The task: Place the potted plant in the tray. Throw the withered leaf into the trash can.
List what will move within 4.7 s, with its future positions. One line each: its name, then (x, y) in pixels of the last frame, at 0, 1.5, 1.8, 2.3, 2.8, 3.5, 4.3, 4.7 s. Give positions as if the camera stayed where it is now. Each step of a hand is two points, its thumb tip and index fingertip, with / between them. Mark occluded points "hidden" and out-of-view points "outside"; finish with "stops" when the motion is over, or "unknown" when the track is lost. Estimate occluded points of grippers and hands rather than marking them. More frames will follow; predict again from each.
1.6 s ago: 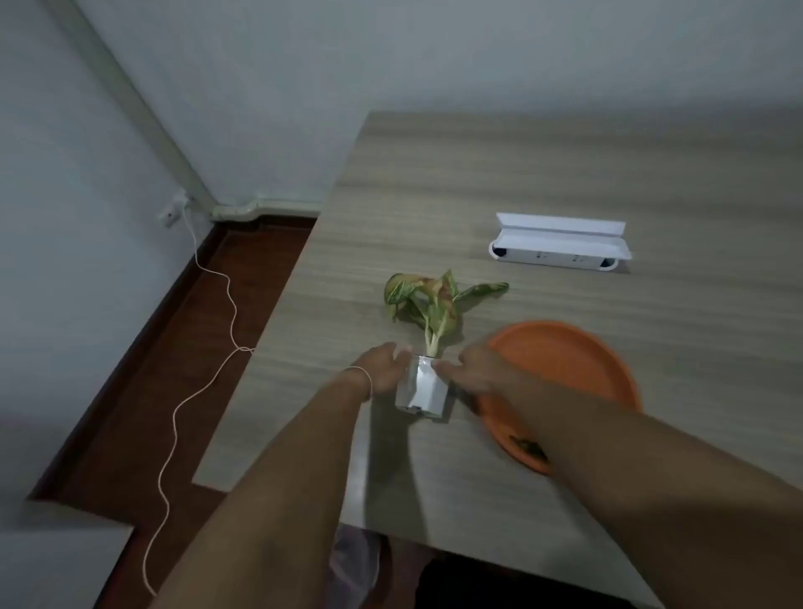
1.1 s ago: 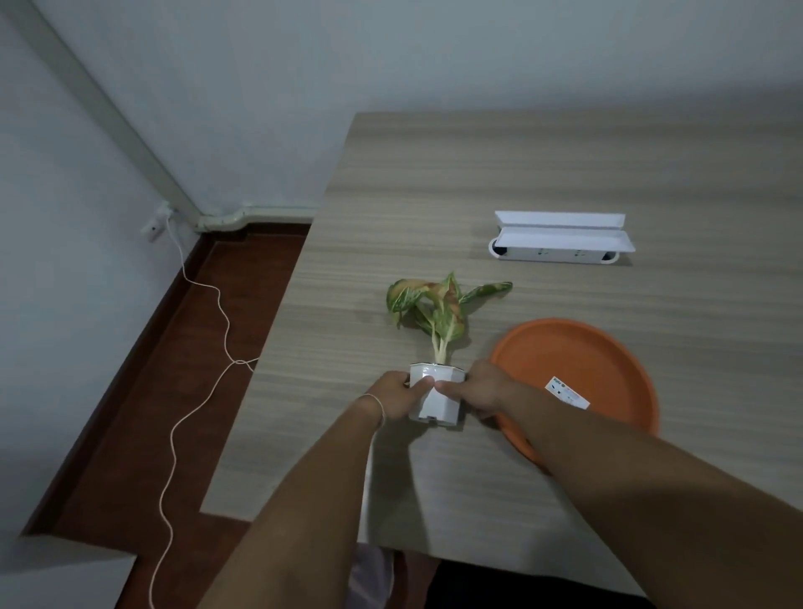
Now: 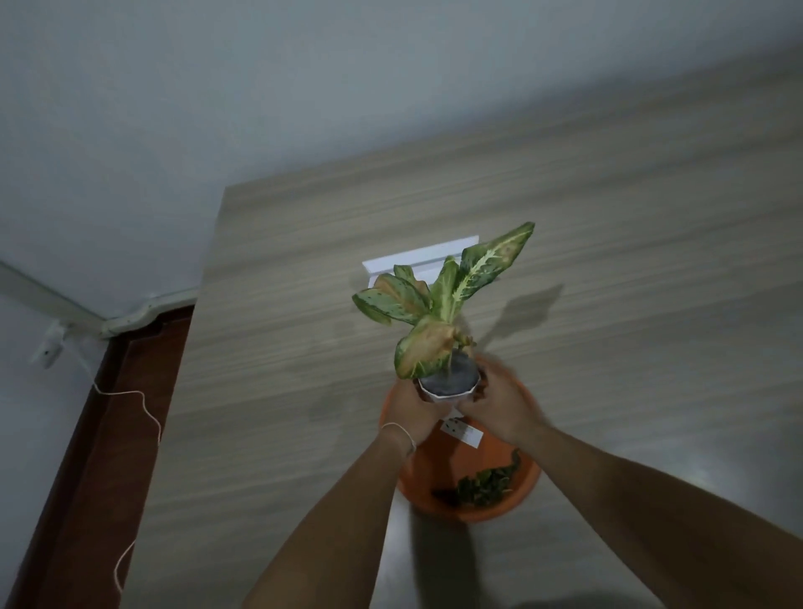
potted plant in white pot: (447, 345) (444, 365) stops
withered leaf pieces: (467, 492) hidden (448, 461) (315, 568) outside hidden hidden hidden
left hand: (448, 408)/(445, 381) (463, 497)/(452, 484) (432, 473)/(433, 465) (314, 572)/(314, 570) outside outside (429, 474)/(426, 467) (479, 496)/(472, 485)
right hand: (453, 401)/(454, 377) (468, 476)/(471, 485) (460, 452)/(462, 461) (357, 538)/(355, 540) outside outside (464, 448)/(464, 460) (483, 492)/(486, 477)

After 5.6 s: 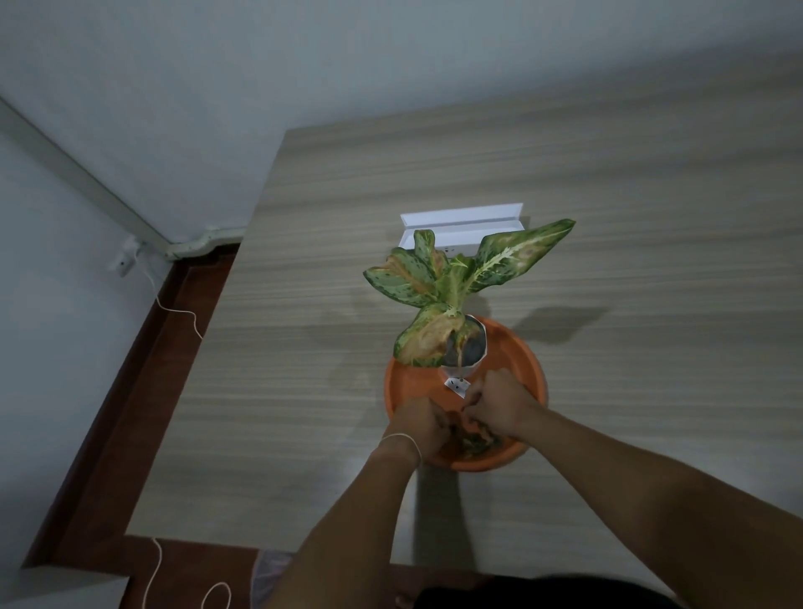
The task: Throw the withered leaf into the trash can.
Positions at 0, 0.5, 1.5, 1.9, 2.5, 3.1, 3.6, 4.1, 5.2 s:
withered leaf pieces: (457, 422) (371, 433) outside outside hidden hidden hidden hidden hidden
withered leaf pieces: hidden hidden hidden hidden (474, 447) (474, 447) (471, 442) (469, 445) (384, 423)
left hand: (442, 426)/(447, 430) (359, 442)/(359, 438) outside outside (209, 556)/(214, 562) (445, 440)/(439, 433) (468, 449)/(460, 442) (476, 442)/(471, 447) (356, 448)/(359, 445)
right hand: (470, 414)/(465, 414) (393, 421)/(393, 426) outside outside (231, 522)/(233, 517) (491, 426)/(498, 428) (482, 448)/(489, 439) (482, 444)/(479, 442) (396, 433)/(392, 438)

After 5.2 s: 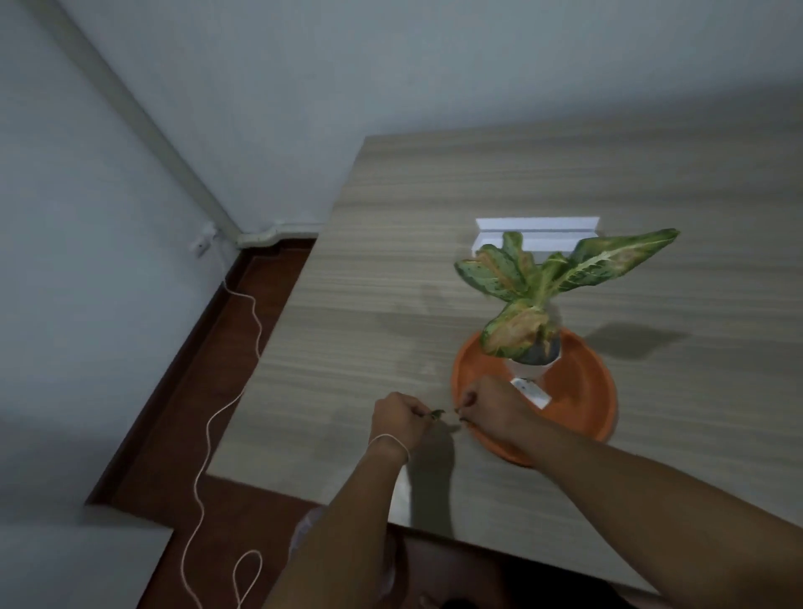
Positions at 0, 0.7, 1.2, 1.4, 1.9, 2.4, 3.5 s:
withered leaf pieces: (438, 414) (272, 535) (328, 558) (328, 558) (328, 558) hidden hidden
left hand: (429, 422)/(431, 420) (199, 587)/(199, 584) (204, 587)/(206, 596) (215, 580)/(207, 593) (250, 511)/(252, 518) (472, 427)/(470, 421) (503, 425)/(498, 433)
right hand: (467, 414)/(463, 418) (226, 548)/(226, 552) (220, 539)/(234, 545) (229, 535)/(237, 535) (310, 470)/(317, 466) (537, 422)/(544, 424) (516, 420)/(517, 431)

